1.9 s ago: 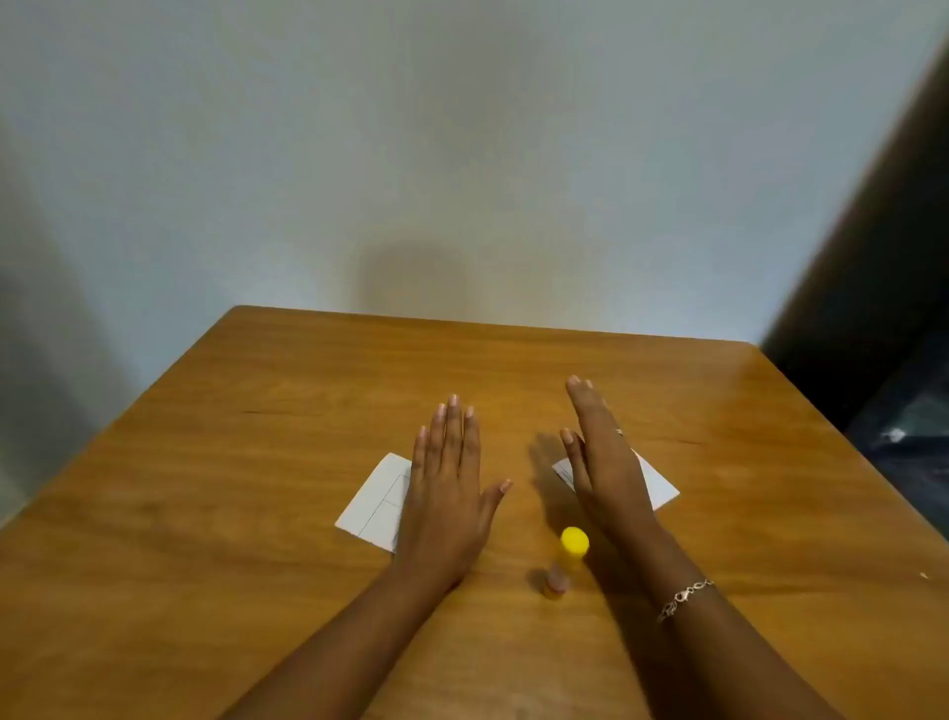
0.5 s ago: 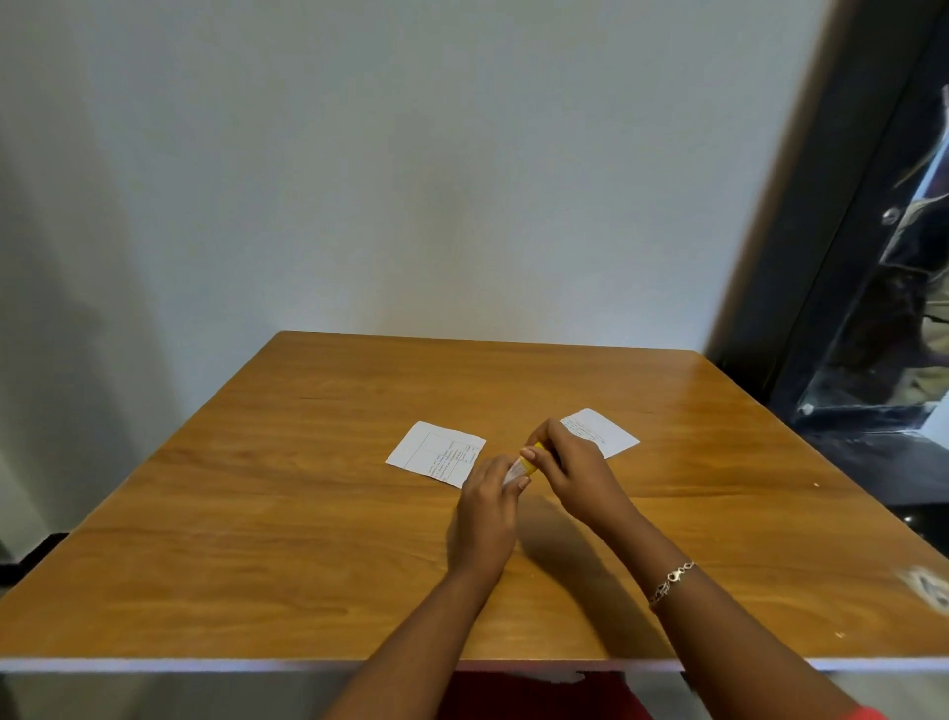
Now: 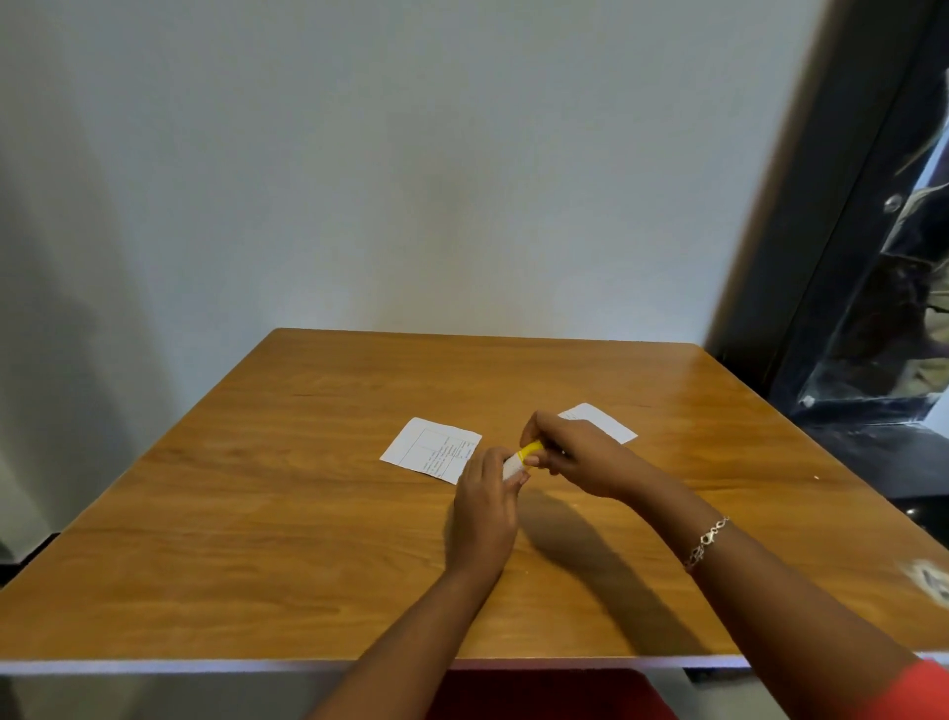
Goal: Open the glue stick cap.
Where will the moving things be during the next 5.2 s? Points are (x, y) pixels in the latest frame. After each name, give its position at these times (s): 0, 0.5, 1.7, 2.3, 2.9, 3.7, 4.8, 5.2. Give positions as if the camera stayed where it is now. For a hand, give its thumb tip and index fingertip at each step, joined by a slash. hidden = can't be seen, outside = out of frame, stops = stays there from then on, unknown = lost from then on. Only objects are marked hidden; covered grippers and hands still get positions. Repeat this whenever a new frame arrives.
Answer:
white glue stick: (509, 469) (513, 479) (489, 462) (513, 478) (512, 455) (519, 445) (519, 456) (519, 445)
yellow glue stick cap: (531, 450) (531, 463) (494, 433) (507, 438) (507, 422) (515, 409) (522, 415) (506, 406)
left hand: (519, 468)/(513, 454) (526, 471)/(530, 457) (494, 451)/(503, 440) (506, 413)/(542, 427) (516, 416)/(533, 426) (520, 402)/(541, 418) (523, 390)/(535, 420) (519, 388)/(534, 409)
right hand: (522, 453)/(524, 448) (527, 462)/(530, 452) (511, 458)/(509, 433) (517, 463)/(493, 481) (499, 458)/(486, 458) (513, 441)/(504, 462) (526, 433)/(505, 465) (506, 442)/(492, 463)

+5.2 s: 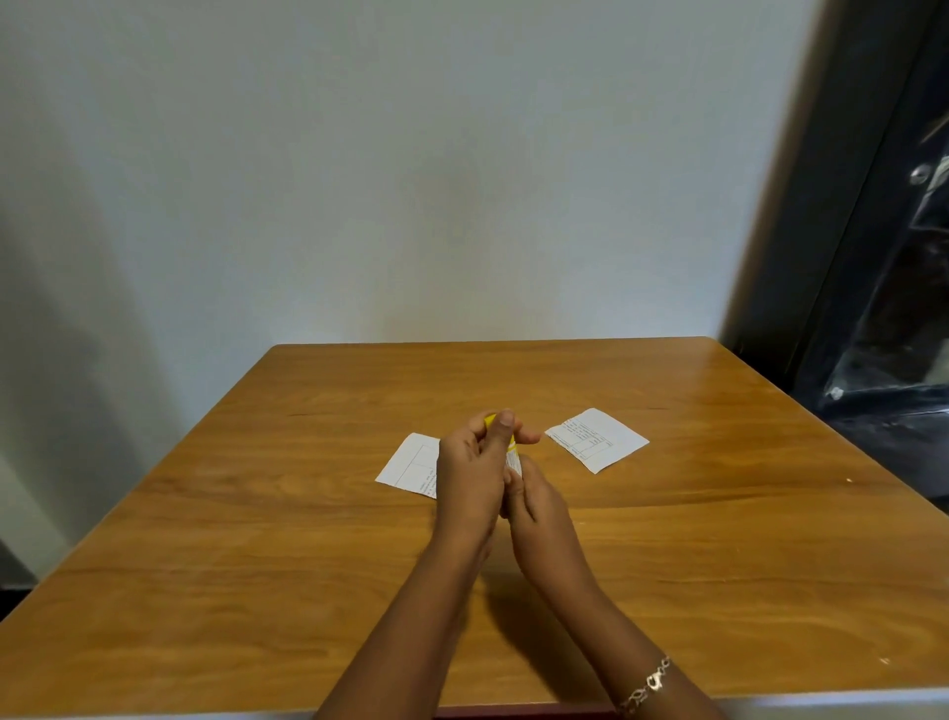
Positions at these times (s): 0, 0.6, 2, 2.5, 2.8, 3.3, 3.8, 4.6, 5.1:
white glue stick: (515, 465) (506, 482) (514, 476) (511, 513) (495, 481) (507, 495) (501, 505) (496, 488) (503, 509)
yellow glue stick cap: (497, 425) (531, 465) (526, 467) (525, 464) (524, 463) (527, 498) (523, 502) (521, 470) (519, 477)
left hand: (509, 405)/(528, 426) (518, 474)/(510, 461) (524, 497)/(513, 470) (533, 479)/(530, 508) (516, 478)/(510, 470) (511, 500)/(497, 494) (515, 509)/(491, 510) (520, 487)/(502, 482) (507, 477)/(510, 498)
right hand: (500, 463)/(486, 486) (521, 408)/(541, 473) (505, 413)/(546, 455) (496, 425)/(540, 464) (500, 429)/(535, 462) (525, 504)/(525, 522) (526, 505)/(518, 496) (502, 450)/(516, 473) (502, 457)/(510, 465)

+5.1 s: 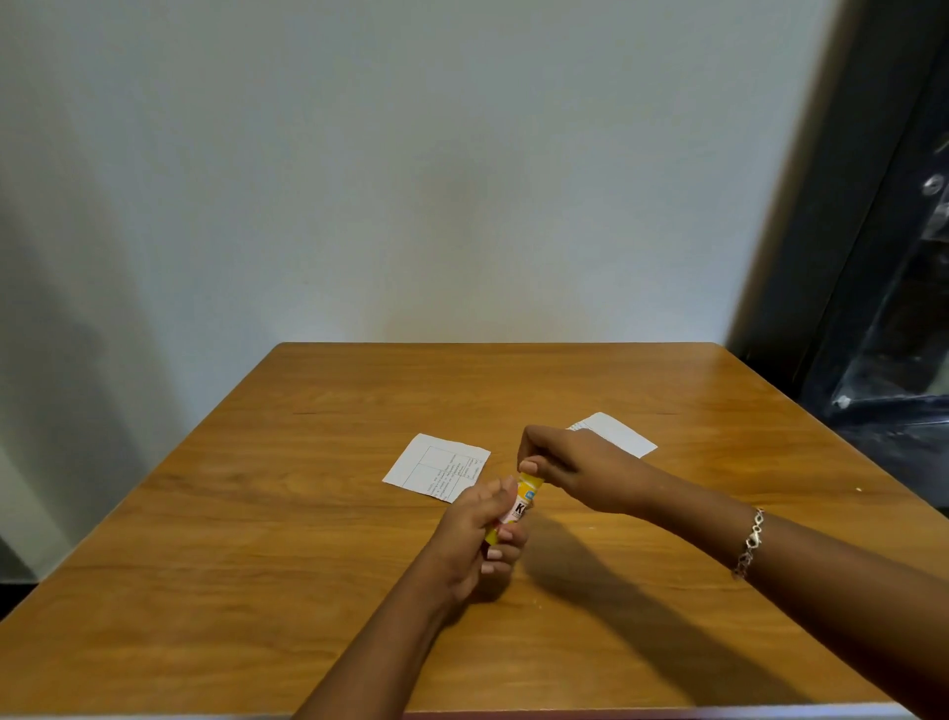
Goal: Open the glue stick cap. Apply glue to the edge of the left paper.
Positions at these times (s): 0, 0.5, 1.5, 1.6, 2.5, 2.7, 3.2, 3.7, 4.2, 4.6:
white glue stick: (515, 512) (509, 501) (534, 498) (531, 500) (485, 466) (500, 471) (511, 483) (501, 481) stops
yellow glue stick cap: (531, 480) (537, 480) (544, 495) (545, 495) (577, 430) (572, 461) (615, 493) stops
left hand: (519, 479)/(521, 501) (535, 503)/(518, 496) (514, 505)/(525, 473) (521, 514)/(524, 484) (509, 471)/(497, 486) (514, 480)/(507, 477) (532, 500)/(521, 475) (526, 484)/(512, 481) (510, 479)/(514, 480) (511, 475)/(512, 467)
right hand: (514, 460)/(523, 467) (522, 468)/(528, 476) (542, 505)/(542, 519) (541, 508)/(544, 514) (564, 443)/(562, 423) (565, 473)/(560, 456) (608, 503)/(604, 480) (546, 507)/(547, 477) (505, 519)/(517, 491) (503, 529)/(507, 499)

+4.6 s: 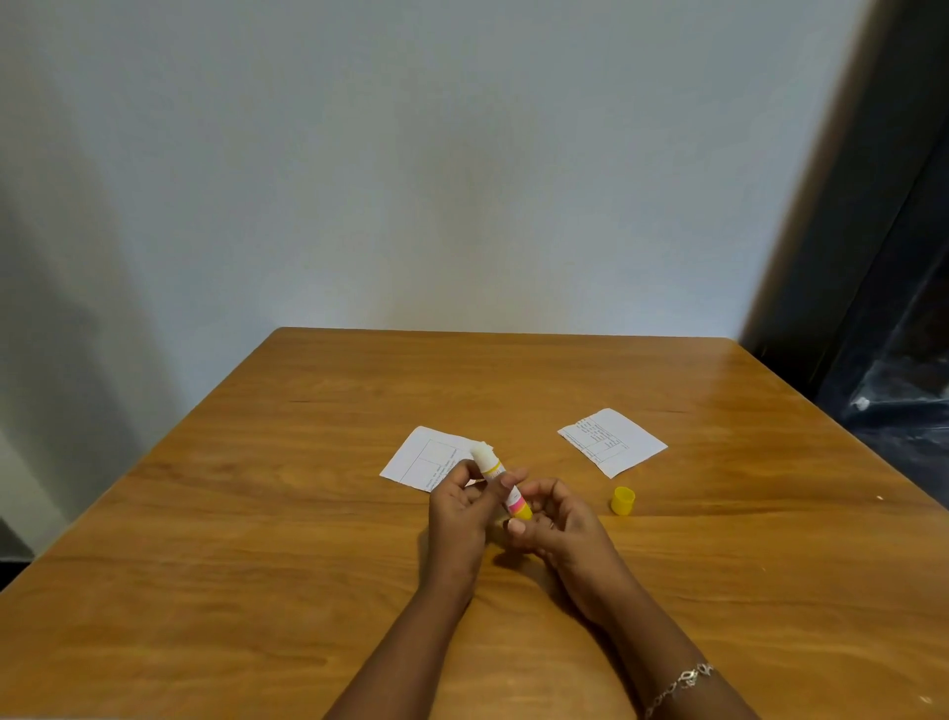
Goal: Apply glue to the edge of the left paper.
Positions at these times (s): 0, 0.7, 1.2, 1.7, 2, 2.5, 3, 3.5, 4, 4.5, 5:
white glue stick: (501, 481) (507, 481) (504, 483) (504, 481) (503, 476) (519, 482) (520, 487) (526, 493) (523, 493) stops
left hand: (515, 475)/(516, 466) (521, 475)/(516, 469) (516, 471)/(509, 469) (515, 470)/(509, 473) (511, 468)/(516, 464) (522, 474)/(536, 468) (525, 474)/(541, 477) (534, 488)/(537, 489) (532, 488)/(528, 493) (526, 482)/(535, 485) (526, 480)/(538, 479)
right hand: (506, 531)/(510, 499) (508, 518)/(517, 510) (507, 511)/(511, 515) (504, 510)/(496, 512) (497, 524)/(500, 496) (511, 520)/(499, 503) (506, 527)/(497, 511) (507, 541)/(519, 482) stops

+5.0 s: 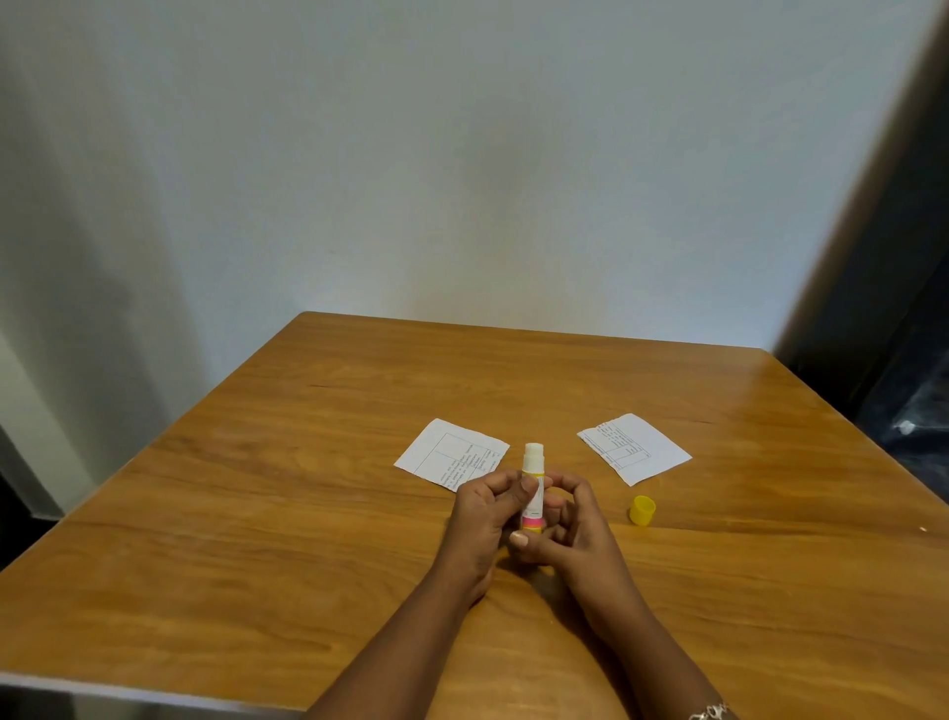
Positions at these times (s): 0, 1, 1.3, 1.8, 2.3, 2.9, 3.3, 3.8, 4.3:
white glue stick: (532, 488) (537, 488) (551, 483) (555, 481) (555, 481) (546, 443) (490, 399) (477, 414) (435, 438)
white printed paper slip: (452, 454) (452, 454) (452, 454) (451, 453) (466, 497) stops
left hand: (541, 481)/(553, 481) (541, 477)/(562, 476) (507, 447)/(513, 442) (525, 465)/(493, 448) (509, 502)/(495, 512) (500, 510)/(490, 500) (506, 514)/(491, 498) stops
right hand: (510, 544)/(532, 479) (524, 535)/(534, 484) (532, 520)/(544, 469) (538, 516)/(534, 482) (537, 515)/(539, 483) (551, 464)/(550, 434) (506, 385)/(491, 396) (466, 409)/(466, 416) (423, 438)/(435, 442)

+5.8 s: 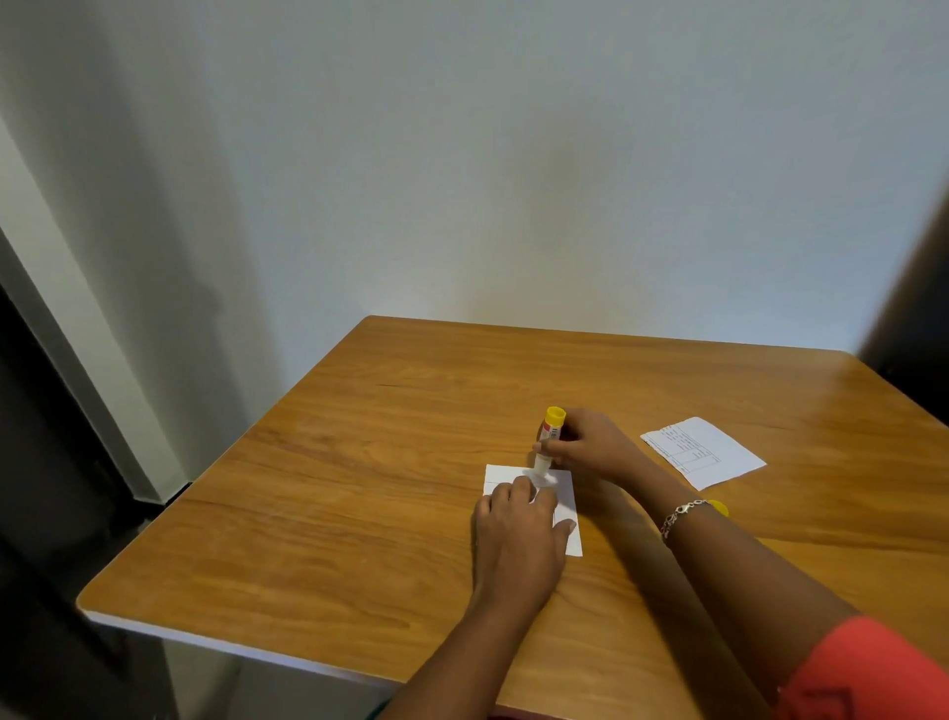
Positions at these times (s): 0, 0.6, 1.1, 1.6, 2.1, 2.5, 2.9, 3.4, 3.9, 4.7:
white glue stick: (547, 441) (582, 436) (574, 439) (572, 448) (577, 468) (580, 494) (607, 502) (630, 508) (605, 471) (595, 497)
white printed paper slip: (532, 497) (532, 497) (532, 497) (532, 497) (532, 497) (532, 497) (539, 501) (539, 523) (557, 530) (558, 530)
left hand: (570, 509)/(551, 488) (557, 496)/(550, 488) (550, 507)/(551, 487) (547, 502)/(549, 489) (548, 502)/(549, 491) (546, 500)/(547, 494) (528, 501)/(548, 492) (543, 510)/(531, 492) (561, 510)/(545, 496) (543, 507)/(546, 496)
right hand: (534, 443)/(544, 441) (568, 435)/(576, 436) (557, 439)/(570, 440) (560, 449)/(570, 450) (561, 468)/(573, 468) (565, 496)/(579, 500) (588, 499)/(590, 508) (618, 500)/(611, 502) (588, 462)/(596, 472) (576, 496)/(590, 502)

